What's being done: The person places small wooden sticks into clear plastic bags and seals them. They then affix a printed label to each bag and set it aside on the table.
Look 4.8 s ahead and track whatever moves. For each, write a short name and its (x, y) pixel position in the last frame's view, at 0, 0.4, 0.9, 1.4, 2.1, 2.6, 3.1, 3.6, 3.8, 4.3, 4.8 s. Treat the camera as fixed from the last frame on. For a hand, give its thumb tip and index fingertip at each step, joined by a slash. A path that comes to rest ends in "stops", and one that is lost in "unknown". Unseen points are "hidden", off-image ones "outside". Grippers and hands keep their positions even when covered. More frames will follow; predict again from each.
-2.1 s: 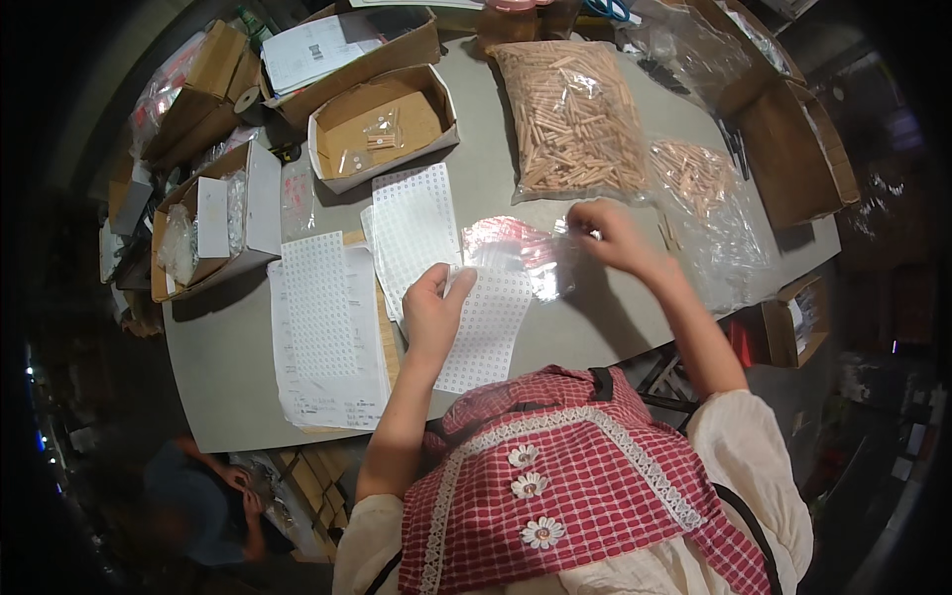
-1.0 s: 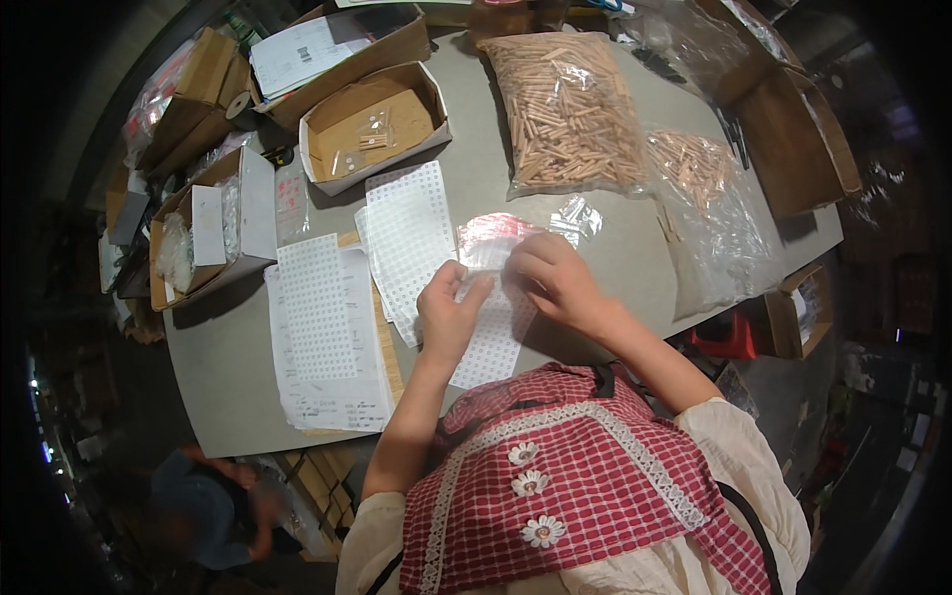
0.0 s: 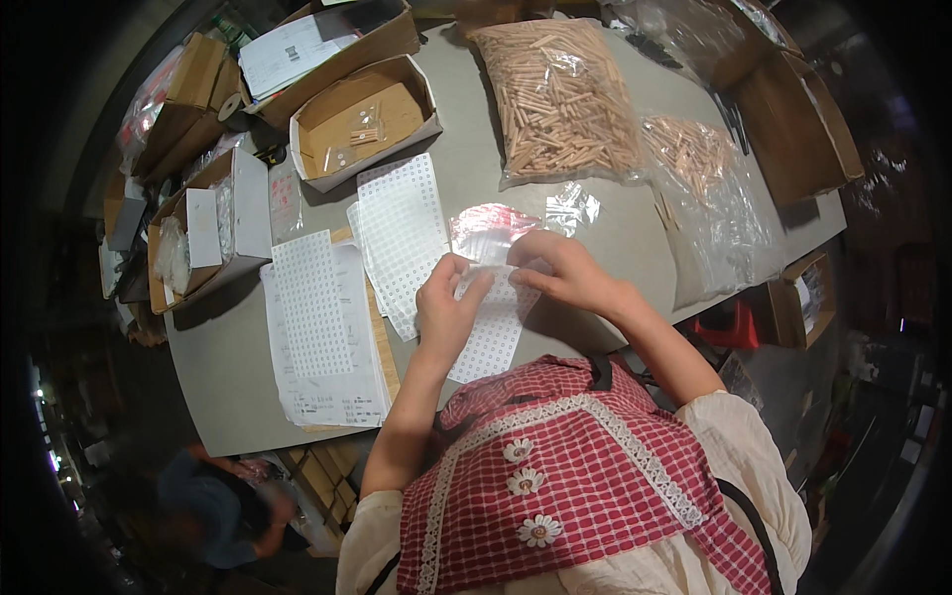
left hand: (486, 276)/(473, 278) (488, 279)/(479, 280) (484, 278)/(475, 280) (467, 276)/(457, 279) (492, 287)/(483, 287) (481, 280)/(471, 284) (474, 282)/(463, 285) (481, 288)/(473, 289) (482, 286)/(473, 288) (467, 281)/(460, 285) (468, 283)/(462, 285)
right hand: (515, 282)/(516, 263) (518, 282)/(523, 264) (522, 280)/(520, 265) (602, 273)/(597, 256) (540, 287)/(540, 267) (561, 262)/(564, 252) (581, 238)/(595, 234) (535, 290)/(536, 276) (538, 286)/(536, 274) (602, 255)/(598, 240) (582, 237)/(586, 216)

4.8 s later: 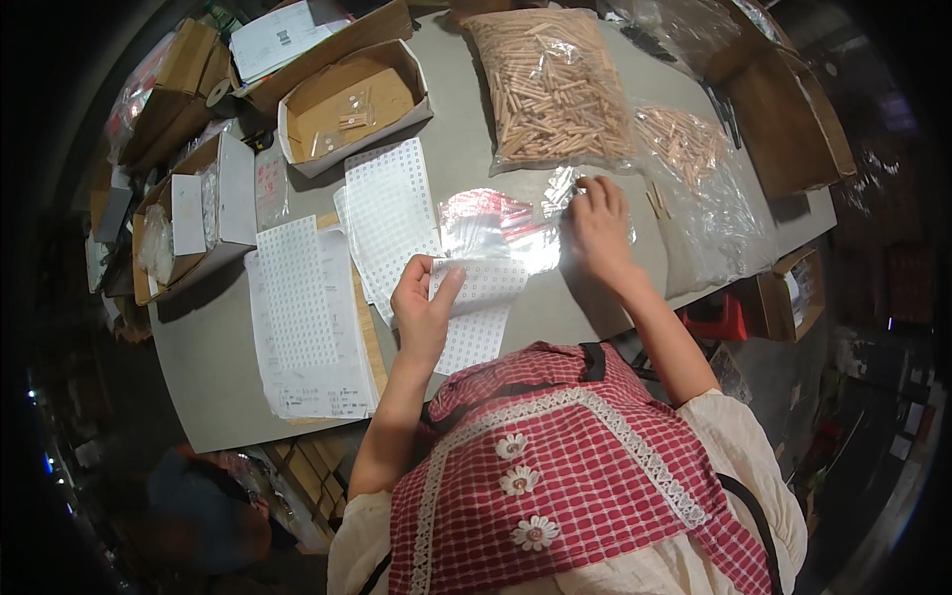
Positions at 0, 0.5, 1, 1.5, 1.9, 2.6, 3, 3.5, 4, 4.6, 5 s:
white sheet of printed sticker labels: (478, 309) (484, 311) (481, 310) (481, 311) (481, 312) (484, 309) (490, 320) (493, 319) (476, 307) (414, 323) (414, 323)
left hand: (456, 270)/(450, 272) (470, 275)/(459, 276) (459, 269)/(453, 271) (459, 272)/(451, 274) (459, 273)/(453, 275) (447, 266)/(453, 263) (472, 271)/(472, 276) (477, 275)/(478, 278) (435, 265)/(440, 269) (359, 282)/(363, 285) (357, 283)/(364, 286)
right hand: (572, 225)/(576, 203) (530, 275)/(536, 266) (560, 239)/(561, 230) (540, 267)/(537, 248) (532, 277)/(535, 267) (569, 225)/(571, 208) (487, 271)/(490, 254) (494, 271)/(493, 256) (537, 246)/(537, 235) (597, 263)/(584, 249) (579, 239)/(580, 232)

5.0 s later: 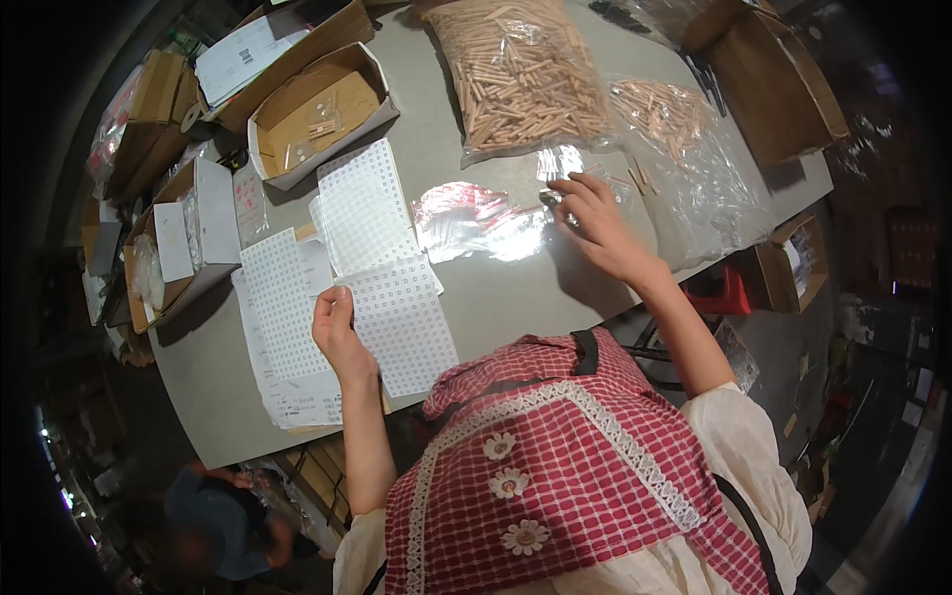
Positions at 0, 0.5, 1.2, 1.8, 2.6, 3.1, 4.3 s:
white sheet of printed sticker labels: (400, 323) (397, 330) (392, 332) (399, 327) (421, 328) (427, 329) (402, 343)
bunch of small clear labeled bags: (565, 176) (563, 176) (565, 191) (555, 172) (365, 85) (319, 124) (319, 124)
left hand: (340, 288)/(347, 290) (334, 298)/(344, 301) (333, 304)/(339, 309) (344, 303)/(349, 307) (377, 306)/(378, 304) (383, 315)/(381, 311) (364, 325)/(339, 298)
right hand: (562, 224)/(562, 216) (557, 224)/(557, 194) (568, 256)/(595, 194) (562, 202)/(563, 176) (362, 74)/(363, 74) (492, 137)/(486, 114) (376, 289)/(363, 263)

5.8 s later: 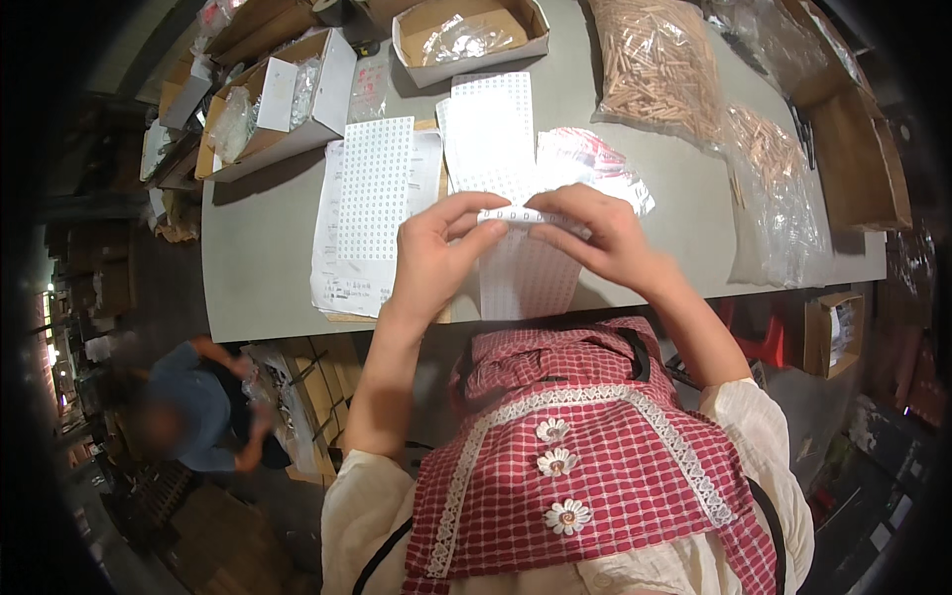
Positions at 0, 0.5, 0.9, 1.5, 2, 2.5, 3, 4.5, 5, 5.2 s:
white sheet of printed sticker labels: (527, 265) (564, 274) (562, 286) (557, 288) (561, 284) (577, 277) (574, 274) (566, 282) (574, 274) (575, 276)
small clear zip bag: hidden hidden hidden hidden hidden (611, 188) (634, 174) (687, 164) stops
left hand: (500, 226)/(502, 206) (533, 227)/(527, 227) (549, 249)/(552, 242) (552, 249)/(542, 250) (561, 235)/(553, 244) (568, 233)/(554, 239) (562, 232)/(554, 234) (550, 222)/(545, 233) stops
right hand: (536, 236)/(533, 205) (573, 238)/(576, 232) (586, 259)/(583, 260) (584, 261)/(581, 240) (594, 254)/(584, 232) (624, 196)/(629, 191) (655, 187)/(662, 179) (585, 244)/(572, 230) (632, 171)/(631, 169) (627, 175)/(636, 169)

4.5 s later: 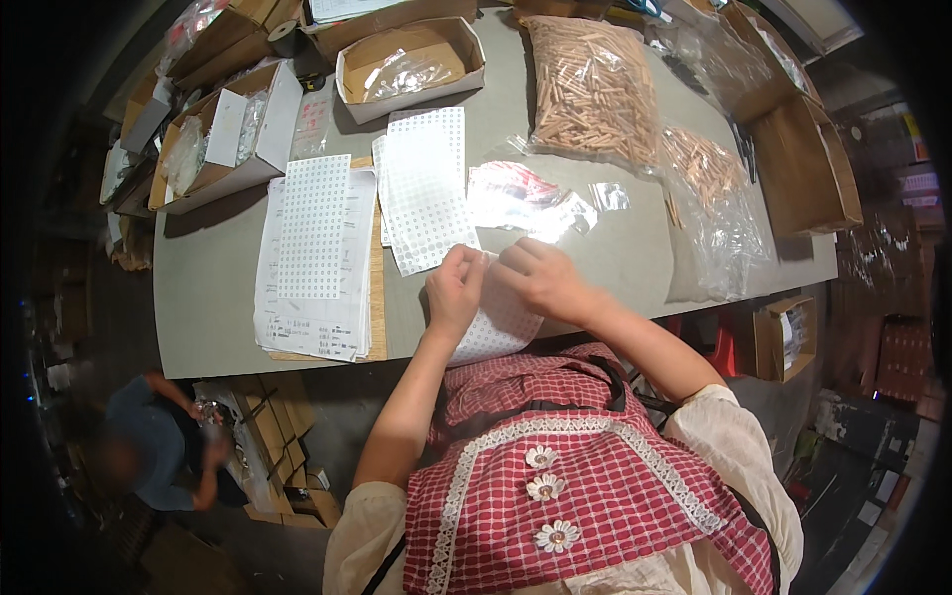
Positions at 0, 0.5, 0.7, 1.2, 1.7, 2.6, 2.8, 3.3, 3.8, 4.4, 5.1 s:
white sheet of printed sticker labels: (500, 314) (507, 306) (509, 307) (507, 307) (503, 308) (511, 299) (513, 299) (513, 300) (518, 301) (501, 306) (510, 321)
small clear plastic bag: (518, 146) (518, 146) (518, 146) (518, 146) (518, 146) (518, 146) (518, 146) (522, 138) (475, 56) hidden hidden
left hand: (482, 256)/(478, 266) (483, 255)/(479, 266) (483, 256)/(479, 266) (482, 256)/(478, 267) (477, 258)/(480, 260) (482, 256)/(483, 259) (483, 257)/(484, 259) (484, 256)/(484, 259) (487, 262)/(490, 261) (475, 260)/(479, 259) (513, 281)/(510, 279)
right hand: (517, 276)/(503, 263) (565, 200)/(564, 198) (560, 205)/(569, 198) (552, 210)/(558, 197) (510, 261)/(508, 243) (517, 183)/(513, 176) (512, 153)/(516, 144) (527, 139)/(530, 127) (467, 55)/(471, 63) (533, 283)/(533, 273) (538, 289)/(535, 274)

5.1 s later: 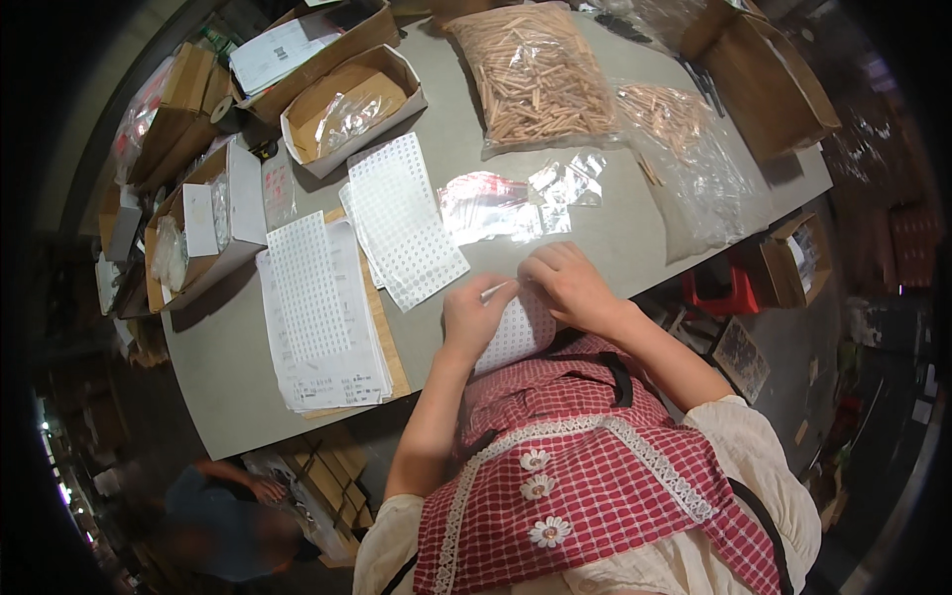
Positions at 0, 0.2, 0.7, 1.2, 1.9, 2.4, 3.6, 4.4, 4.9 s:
white sheet of printed sticker labels: (516, 326) (518, 325) (517, 313) (519, 305) (522, 307) (523, 305) stops
left hand: (509, 286)/(507, 285) (507, 285)/(505, 284) (504, 273)/(503, 275) (504, 262)/(500, 265) (499, 262)/(495, 262) (500, 261)/(493, 263) (497, 265)/(492, 268) (492, 263)/(486, 267) (490, 263)/(484, 265)
right hand: (535, 288)/(527, 275) (537, 289)/(526, 273) (539, 284)/(522, 268) (540, 274)/(516, 262) (554, 218)/(545, 207) (528, 221)/(517, 210) (588, 212)/(580, 174) (543, 230)/(554, 189) (548, 246)/(550, 200)

